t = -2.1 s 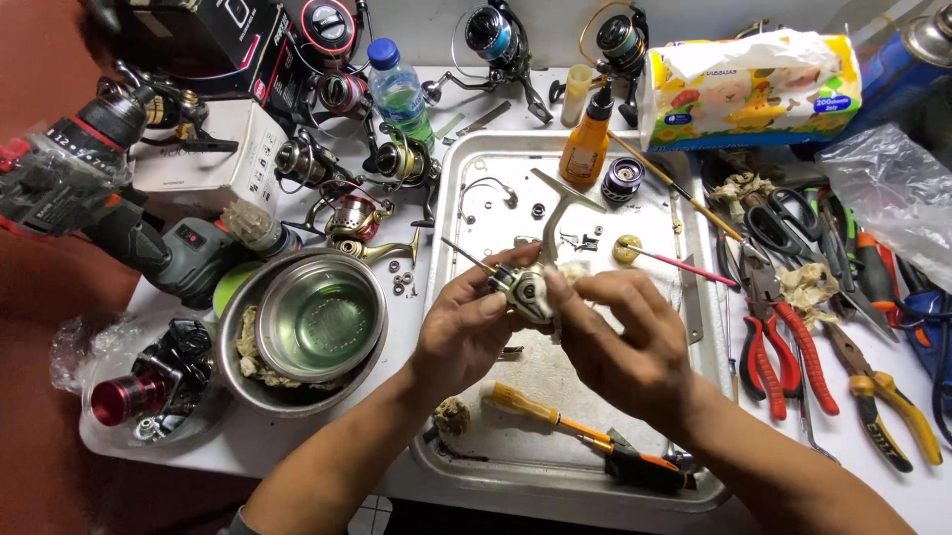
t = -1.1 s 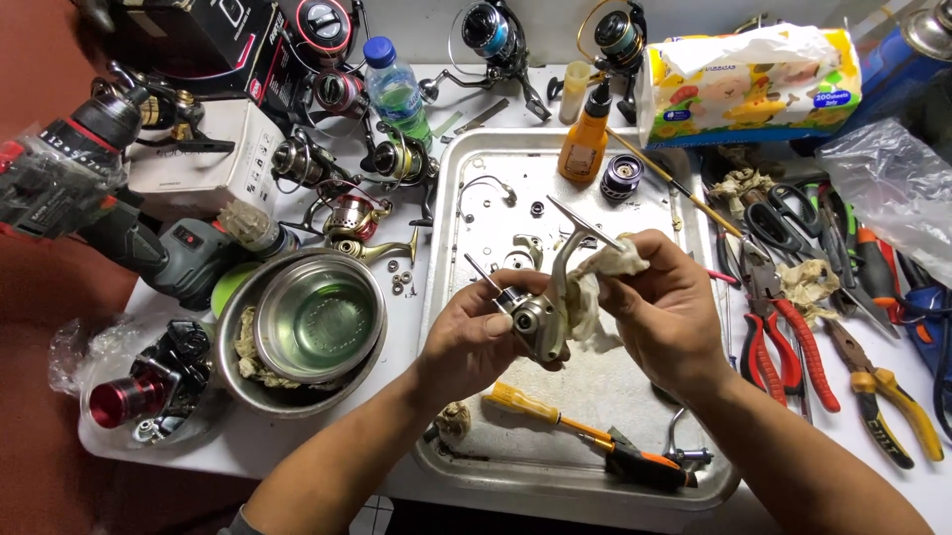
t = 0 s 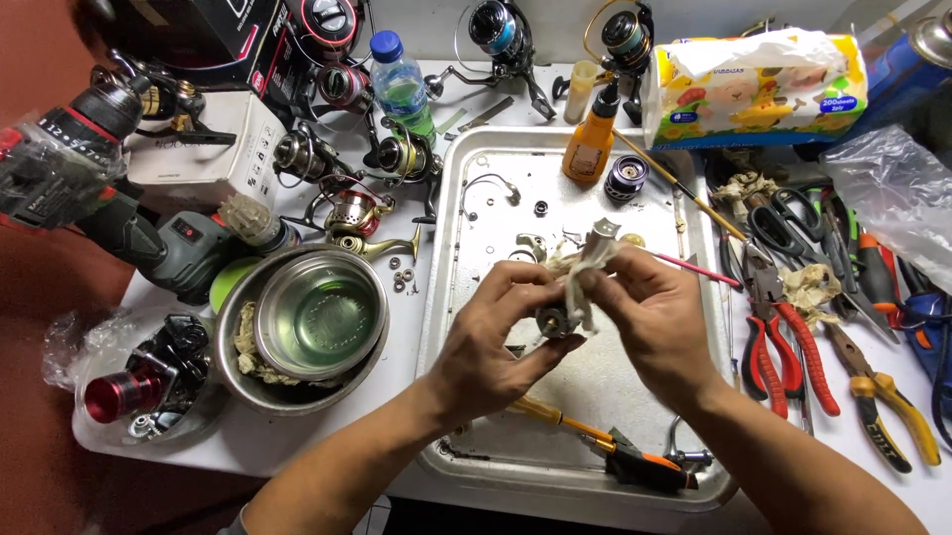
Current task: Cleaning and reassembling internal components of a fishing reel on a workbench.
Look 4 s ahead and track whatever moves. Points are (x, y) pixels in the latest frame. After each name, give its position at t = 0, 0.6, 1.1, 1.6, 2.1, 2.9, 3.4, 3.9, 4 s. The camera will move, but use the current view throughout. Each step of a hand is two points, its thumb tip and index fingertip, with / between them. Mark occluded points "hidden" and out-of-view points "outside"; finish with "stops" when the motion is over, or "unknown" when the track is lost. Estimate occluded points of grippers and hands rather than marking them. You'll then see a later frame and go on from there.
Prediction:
silver fishing reel body: (556, 312) (552, 307) (543, 314) (553, 321) (557, 312) (580, 350) (591, 360) (574, 354) (566, 350)
crumpled white tissue: (579, 278) (581, 281) (593, 279) (590, 295) (607, 315) (593, 328) (591, 348) (588, 358) (592, 359)
left hand: (579, 342)/(567, 284) (571, 333)/(549, 284) (563, 334)/(537, 293) (541, 329)/(502, 231) (536, 310)/(538, 261) (571, 366)/(573, 312) (577, 374)/(581, 322) (555, 366)/(573, 317) (546, 364)/(568, 315)
right hand: (577, 273)/(574, 260) (567, 270)/(572, 261) (599, 259)/(590, 254) (593, 333)/(561, 305) (573, 333)/(585, 314) (587, 332)/(600, 318) (607, 360)/(604, 337) (598, 355)/(598, 352) (599, 358)/(600, 346)

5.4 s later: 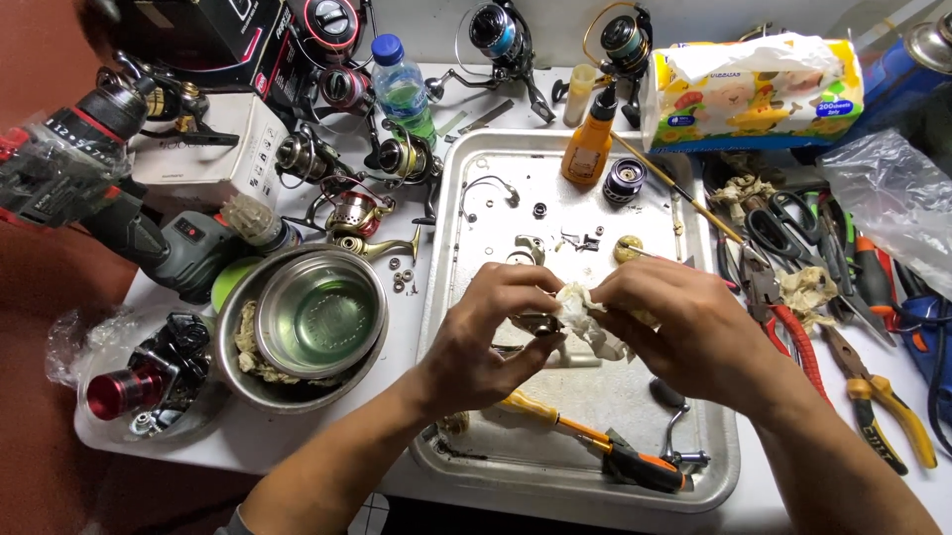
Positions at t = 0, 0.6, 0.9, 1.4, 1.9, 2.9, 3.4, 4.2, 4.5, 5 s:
silver fishing reel body: (535, 317) (527, 310) (504, 282) (521, 301) (515, 296) (506, 285) (530, 299) (507, 300) (540, 294) (596, 246)
crumpled white tissue: (589, 321) (586, 323) (671, 265) (599, 309) (632, 247) (622, 297) (579, 273) (488, 259) (477, 257) (469, 288)
left hand: (556, 338)/(551, 305) (555, 335)/(541, 284) (521, 299)/(503, 250) (547, 325)/(528, 283) (545, 312)/(516, 270) (526, 312)/(477, 272) (510, 291)/(514, 241) (472, 260)/(486, 257) (452, 240)/(476, 248) (479, 299)/(490, 275)
right hand: (596, 316)/(604, 312) (600, 323)/(592, 319) (689, 269)/(681, 255) (611, 296)/(597, 290) (650, 248)/(640, 226) (643, 292)/(624, 271) (598, 271)/(588, 252) (497, 396)/(502, 327) (592, 281)/(569, 285) (677, 232)/(649, 230)

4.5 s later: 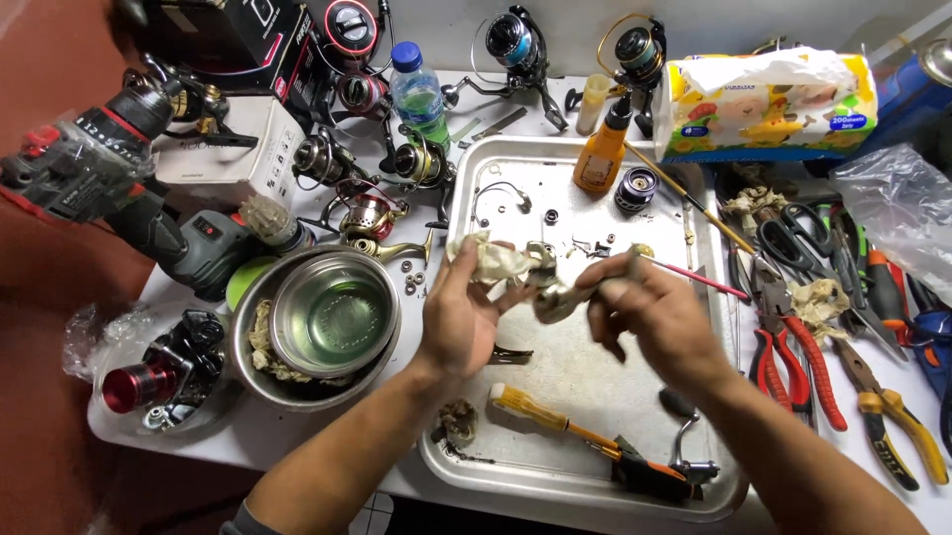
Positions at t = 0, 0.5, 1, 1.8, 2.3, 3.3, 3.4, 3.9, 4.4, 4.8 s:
silver fishing reel body: (553, 299) (612, 252) (617, 248) (595, 331) (596, 389) (595, 404) stops
crumpled white tissue: (492, 260) (485, 291) (505, 322) (520, 296) (549, 296) stops
left hand: (468, 243)/(491, 252) (494, 302)/(506, 278) (518, 295)/(516, 249) (516, 318)/(516, 244) (552, 291)/(544, 265) (559, 309)/(556, 273) (561, 308)/(554, 266) (556, 301)/(549, 262) (552, 301)/(550, 267) (553, 302)/(553, 270)
right hand: (607, 287)/(583, 290) (695, 240)/(666, 237) (702, 240)/(671, 237) (623, 300)/(609, 318) (612, 355)/(609, 378) (602, 324)/(605, 314) (604, 324)/(607, 315) (607, 323)/(607, 309) (605, 322)/(610, 312) (608, 324)/(613, 325)

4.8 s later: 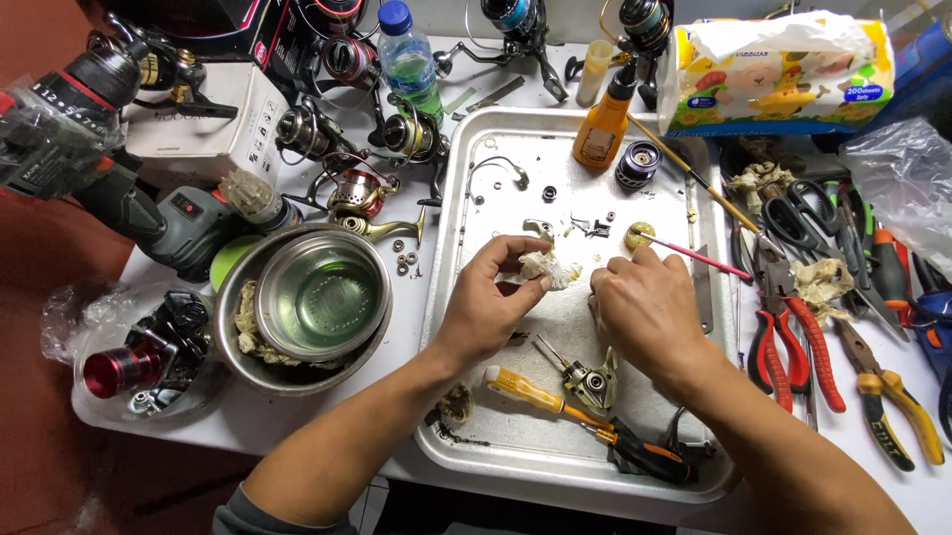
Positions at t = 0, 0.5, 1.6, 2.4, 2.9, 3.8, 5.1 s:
crumpled white tissue: (547, 269) (546, 269) (545, 268) (553, 276) (558, 280) (543, 291) (550, 275)
left hand: (548, 282)/(548, 249) (547, 280)/(546, 249) (544, 278)/(546, 247) (559, 297)/(564, 253) (560, 288)/(549, 246) (543, 274)/(544, 253) (536, 258)/(530, 231)
right hand: (604, 303)/(610, 305) (607, 299)/(608, 300) (605, 298)/(602, 294) (580, 286)/(580, 281) (580, 283)/(565, 273) (559, 312)/(557, 280) (563, 294)/(575, 282)

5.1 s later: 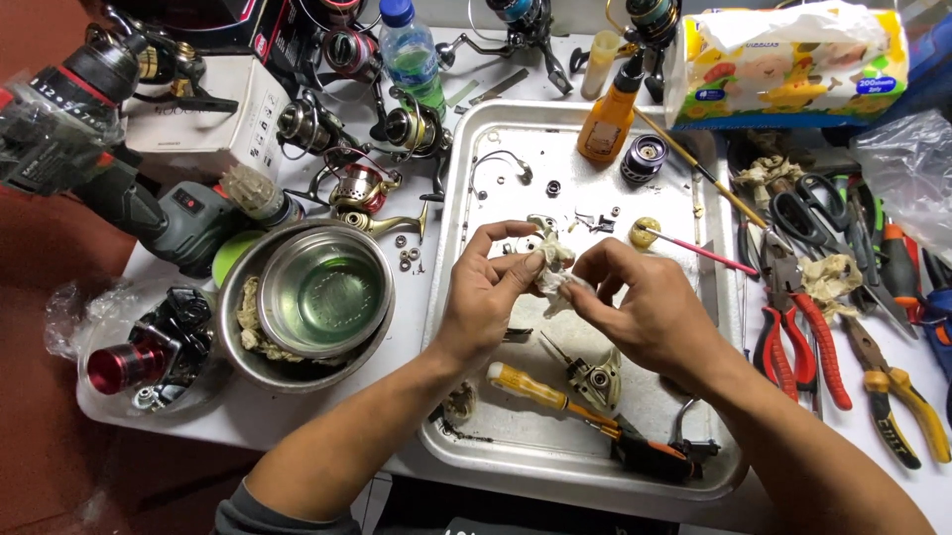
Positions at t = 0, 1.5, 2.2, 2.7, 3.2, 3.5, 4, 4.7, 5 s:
silver fishing reel body: (595, 382) (595, 382) (595, 382) (587, 381) (654, 307) (660, 249) (631, 264) (584, 320) (583, 327)
crumpled white tissue: (553, 272) (559, 266) (571, 278) (550, 296) (543, 292) (526, 282) (504, 268) (478, 252) (478, 252)
left hand: (540, 255)/(534, 227) (541, 262)/(536, 241) (546, 272)/(549, 254) (550, 284)/(562, 273) (536, 258)/(536, 257) (461, 261)/(494, 237) (478, 283)/(502, 258) (498, 321)/(486, 300) (492, 337)/(475, 316)
right hand: (567, 291)/(579, 278) (634, 237)/(634, 229) (607, 300)/(599, 265) (618, 361)/(619, 357) (697, 345)/(692, 323) (665, 289)/(676, 270) (647, 289)/(653, 278) (623, 331)/(626, 320) (624, 341)/(623, 330)

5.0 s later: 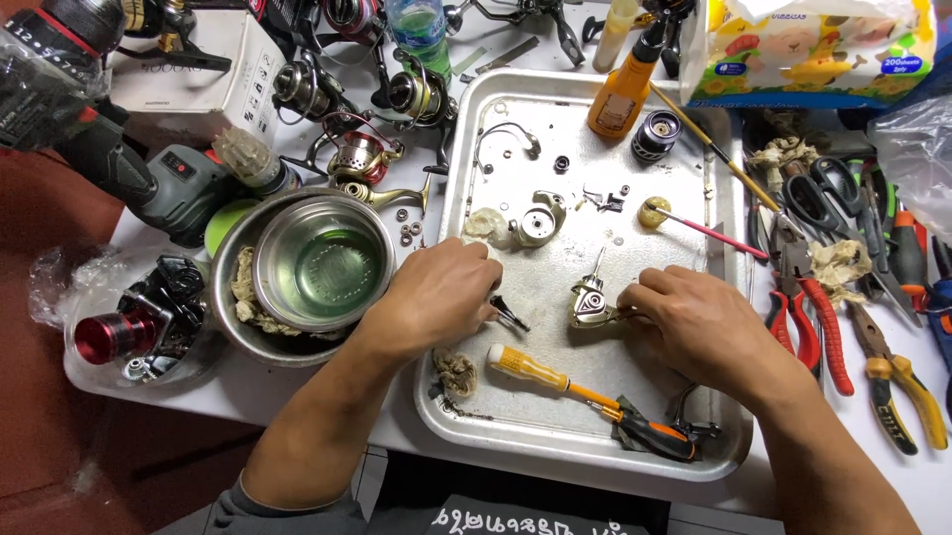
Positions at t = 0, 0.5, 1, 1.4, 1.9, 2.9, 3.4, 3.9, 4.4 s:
crumpled white tissue: (485, 226) (485, 226) (485, 226) (486, 244) (486, 267) (579, 268) (596, 270) (597, 257) (581, 256)
small dark curved reel cover: (507, 314) (515, 302) (519, 302) (548, 271) (511, 226) (561, 264) (574, 264) (575, 246) (562, 243)
left hand: (496, 315)/(479, 293) (517, 304)/(513, 298) (529, 314)/(520, 299) (549, 263)/(543, 256) (499, 201)/(503, 178) (554, 262)/(555, 230) (566, 271)/(564, 254) (559, 254)/(560, 239) (551, 253)/(548, 236)
right hand: (630, 322)/(630, 311) (622, 333)/(623, 323) (619, 340)/(623, 316) (630, 309)/(639, 284) (502, 258)/(500, 244) (556, 277)/(567, 253) (584, 273)/(582, 264) (575, 256)/(585, 239) (569, 255)/(565, 250)

